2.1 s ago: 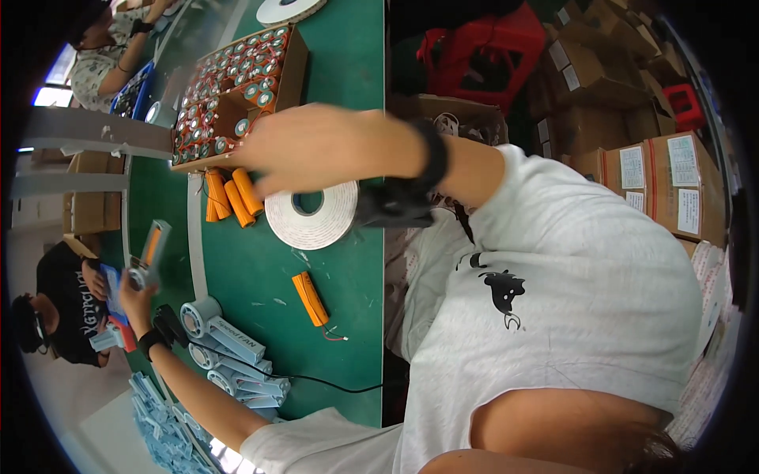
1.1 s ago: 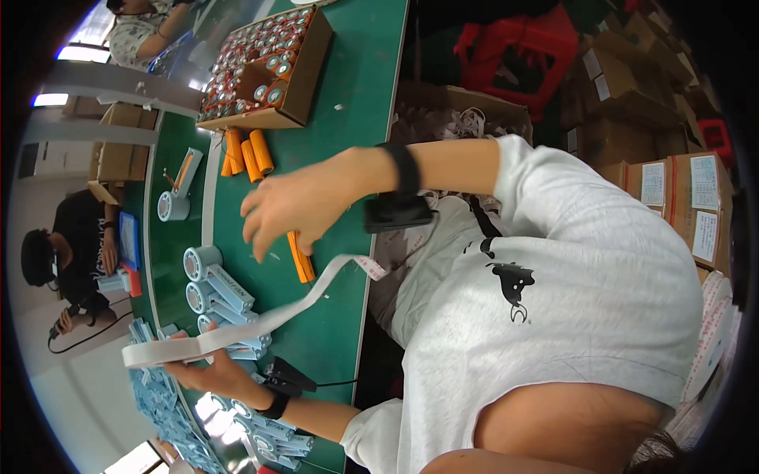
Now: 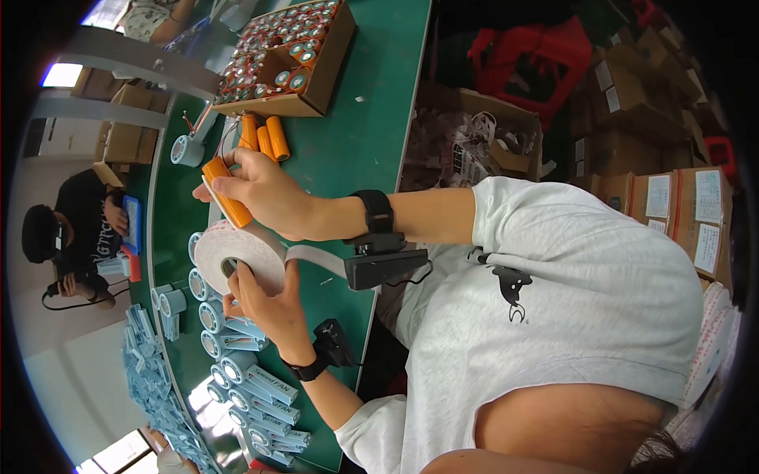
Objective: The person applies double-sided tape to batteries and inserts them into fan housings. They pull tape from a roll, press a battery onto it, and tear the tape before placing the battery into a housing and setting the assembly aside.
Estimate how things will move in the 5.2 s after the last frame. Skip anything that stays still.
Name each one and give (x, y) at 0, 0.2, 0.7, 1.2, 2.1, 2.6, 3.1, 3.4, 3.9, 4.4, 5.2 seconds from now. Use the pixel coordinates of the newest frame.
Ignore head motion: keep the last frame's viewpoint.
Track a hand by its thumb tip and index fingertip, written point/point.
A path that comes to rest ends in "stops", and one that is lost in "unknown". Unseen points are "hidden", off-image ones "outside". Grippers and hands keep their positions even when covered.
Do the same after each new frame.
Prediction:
white double-sided tape roll: (240, 258) (244, 241) (294, 212) (294, 212) (294, 212) (294, 212) (294, 212) (294, 212) (294, 212) (294, 212) (362, 204)
orange battery: (226, 193) (238, 155) (288, 97) (281, 152) (297, 155) (320, 261) hidden hidden hidden (183, 228) hidden
light blue fan housing: (170, 310) (170, 310) (170, 310) (157, 262) (229, 232) (314, 322) (308, 328) (309, 333) (305, 332) (168, 248) (193, 148)
orange battery: (277, 137) (277, 137) (277, 137) (277, 137) (277, 137) (277, 137) (277, 137) (277, 137) (277, 137) (293, 140) (321, 145)
left hand: (289, 268)/(246, 262) (309, 266)/(270, 247) (169, 260)/(156, 232) (165, 289)/(146, 286) (209, 231)/(177, 224) (304, 348)/(272, 336) (306, 317)/(298, 314) (293, 318)/(284, 309) (308, 318)/(279, 302) (171, 277)/(137, 257) (362, 252)/(322, 210)
right hand: (210, 181)/(205, 183) (224, 136)/(217, 137) (290, 98)/(272, 89) (292, 168)/(269, 153) (303, 163)/(286, 142) (314, 277)/(289, 263) (322, 311)/(313, 303) (317, 309)/(310, 305) (326, 292)/(322, 288) (235, 178)/(224, 153) (330, 153)/(309, 129)

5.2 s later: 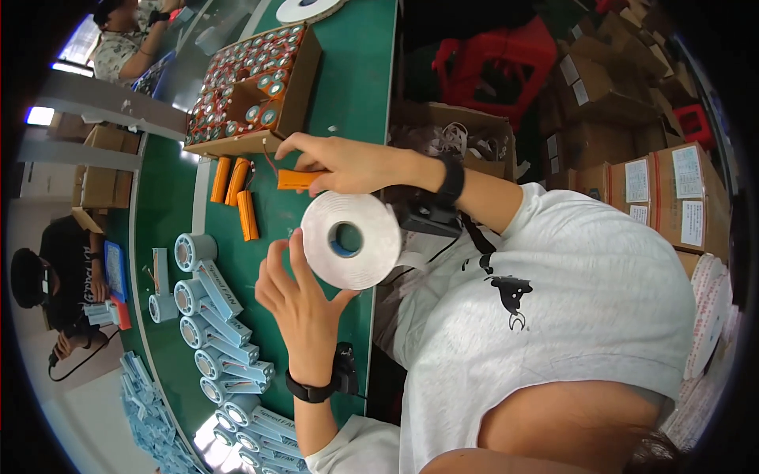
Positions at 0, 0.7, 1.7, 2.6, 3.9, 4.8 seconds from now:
white double-sided tape roll: (350, 238) (263, 331) (227, 352) (263, 297) (290, 262) (290, 262)
light blue fan housing: (206, 270) (206, 270) (206, 270) (206, 270) (317, 351) (310, 347)
orange battery: (301, 180) (244, 178) (310, 263) (242, 157) (325, 325) hidden
left hand: (353, 284)/(309, 247) (311, 341)/(271, 331) (269, 327)/(230, 345) (313, 305)/(273, 298) (316, 369)/(295, 350) (305, 353)/(289, 348)
right hand: (311, 187)/(286, 164) (252, 192)/(221, 167) (291, 278)/(284, 276) (246, 128)/(229, 131) (331, 329)/(302, 321) (325, 342)/(308, 351)

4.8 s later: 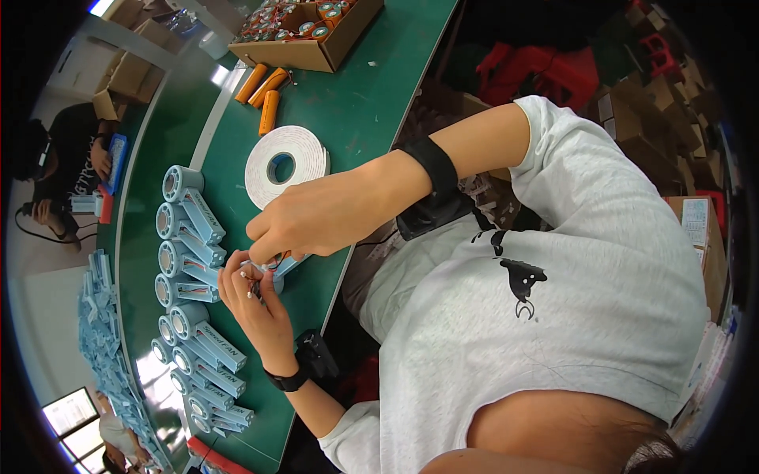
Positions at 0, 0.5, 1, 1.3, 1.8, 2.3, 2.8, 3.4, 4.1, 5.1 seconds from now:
white double-sided tape roll: (287, 167) (287, 167) (287, 167) (287, 167) (287, 167) (287, 167) (255, 186) (163, 259) (172, 251) (168, 261)
light blue fan housing: (279, 268) (279, 275) (274, 281) (216, 268) (128, 179) (153, 151) stops
orange battery: hidden hidden (284, 264) (203, 218) (139, 175) (161, 132) stops
orange battery: (268, 87) (268, 87) (268, 87) (268, 87) (268, 87) (274, 78) (282, 69) (265, 124) (237, 199) (231, 158)
left hand: (271, 275)/(256, 264) (253, 278)/(239, 262) (268, 292)/(234, 268) (222, 279)/(177, 245) (123, 206)/(108, 185) (233, 181)/(207, 145) (307, 210)/(265, 187) (222, 245)/(177, 260) (230, 240)/(189, 256) (220, 251)/(180, 263)
right hand: (298, 258)/(275, 261) (280, 278)/(273, 276) (286, 279)/(273, 273) (245, 263)/(250, 253) (267, 81)/(270, 76) (268, 111)/(271, 103) (297, 71)/(278, 63) (293, 111)/(292, 103) (225, 250)/(234, 246) (208, 161)/(205, 164)

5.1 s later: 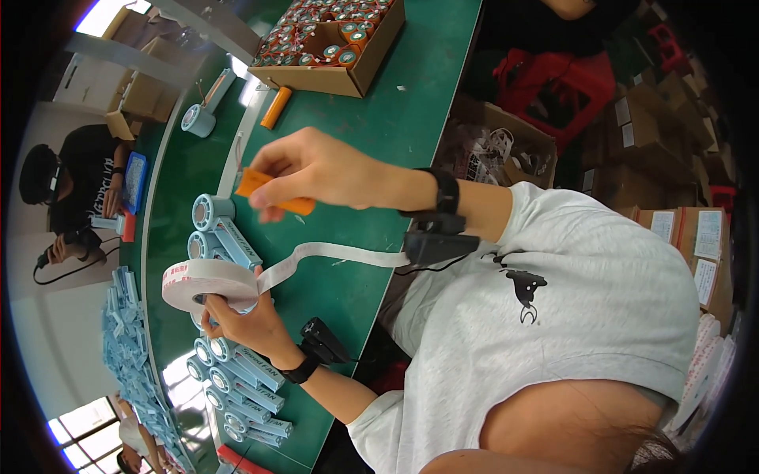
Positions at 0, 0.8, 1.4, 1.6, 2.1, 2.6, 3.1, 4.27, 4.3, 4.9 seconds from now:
white double-sided tape roll: (211, 286) (247, 271) (297, 192) (312, 134) (317, 125) stops
light blue fan housing: (224, 229) (224, 229) (224, 229) (224, 229) (234, 223) (307, 245) (305, 246) (271, 254) (269, 255) (185, 143)
orange battery: (275, 193) (247, 193) (307, 68) (327, 70) (317, 111) (341, 184) (328, 236) hidden hidden hidden
light blue fan housing: hidden hidden hidden hidden hidden hidden hidden (209, 237) (209, 237) (189, 242)
left hand: (259, 271)/(220, 284) (294, 248)/(268, 278) (335, 217)/(305, 219) (340, 139)/(321, 141) (217, 207)/(204, 199) (294, 275)/(277, 255) (306, 257)/(298, 251) (279, 268)/(242, 249) (278, 269)/(240, 250) (183, 272)/(164, 242)
right hand: (253, 199)/(247, 197) (223, 177)/(224, 177) (282, 55)/(271, 42) (301, 89)/(285, 49) (315, 146)/(303, 111) (338, 222)/(311, 193) (339, 245)/(326, 236) (283, 261)/(266, 240) (280, 262)/(262, 241) (187, 154)/(191, 160)

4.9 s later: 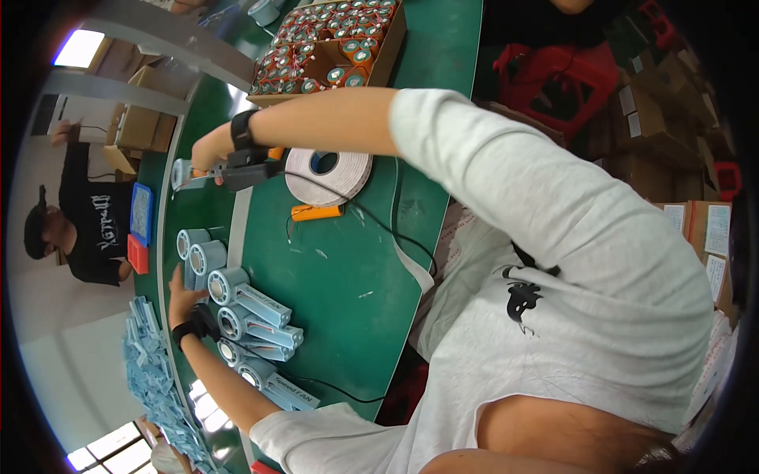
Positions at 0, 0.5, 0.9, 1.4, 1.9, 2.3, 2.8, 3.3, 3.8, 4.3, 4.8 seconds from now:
white double-sided tape roll: (327, 169) (344, 163) (330, 202) (313, 284) (241, 313) (255, 306) (266, 294) (280, 293) (305, 265) (330, 237) (330, 237)
light blue fan housing: (193, 175) (261, 101) (261, 101) (261, 101) (261, 101) (261, 101) hidden hidden hidden hidden hidden
orange battery: (317, 212) (317, 212) (317, 212) (317, 212) (317, 212) (305, 208) (306, 217) (273, 254) (286, 164) (389, 152) (361, 285)
light blue fan housing: (205, 263) (194, 334) (302, 372) (312, 386) (312, 386) (312, 386) (312, 386) (312, 386) (312, 386) (312, 386) (340, 329)
light blue fan housing: (190, 249) (159, 330) (281, 388) (287, 397) stops
left hand: (201, 293)/(179, 265) (212, 358)/(175, 360) (329, 383)/(294, 404) (327, 292)/(285, 283) (277, 295)/(244, 306) (296, 301)/(255, 304) (305, 297)/(268, 295) (313, 297)/(284, 289) (344, 281)/(314, 272) (296, 371)/(270, 337) (326, 344)/(293, 333)
right hand: (195, 180)/(200, 185) (354, 167)/(315, 149) (355, 189)/(309, 180) (315, 212)/(305, 184) (415, 274)/(424, 244) (293, 231)/(292, 214) (272, 185)/(277, 216) (268, 268)/(270, 262) (278, 128)/(271, 133) (394, 132)/(347, 133) (351, 283)/(326, 276)

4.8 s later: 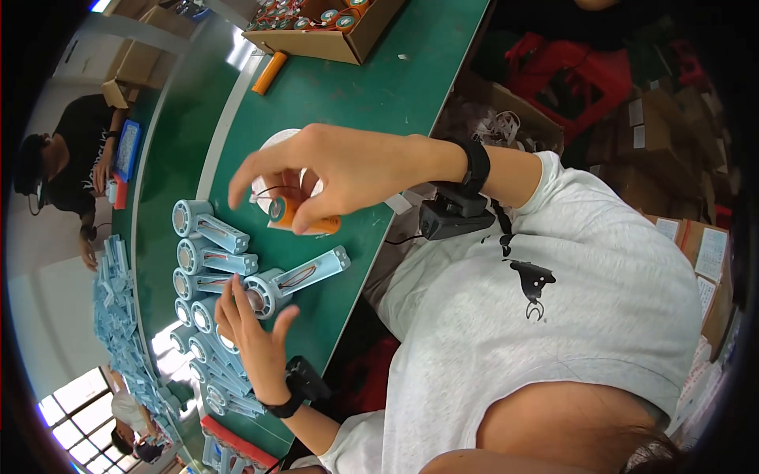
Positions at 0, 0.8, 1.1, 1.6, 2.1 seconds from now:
orange battery: (304, 217) (295, 289) (312, 269) (210, 178) (174, 140)
light blue fan housing: (291, 281) (279, 292) (286, 284) (207, 262) (164, 150)
left hand: (282, 303)/(248, 287) (274, 284)/(270, 281) (278, 285)/(262, 279) (214, 276)/(173, 249) (160, 179)/(147, 160)
right hand: (301, 223)/(272, 212) (315, 268)/(306, 273) (315, 256)/(302, 267) (244, 259)/(255, 241) (243, 99)/(248, 97)

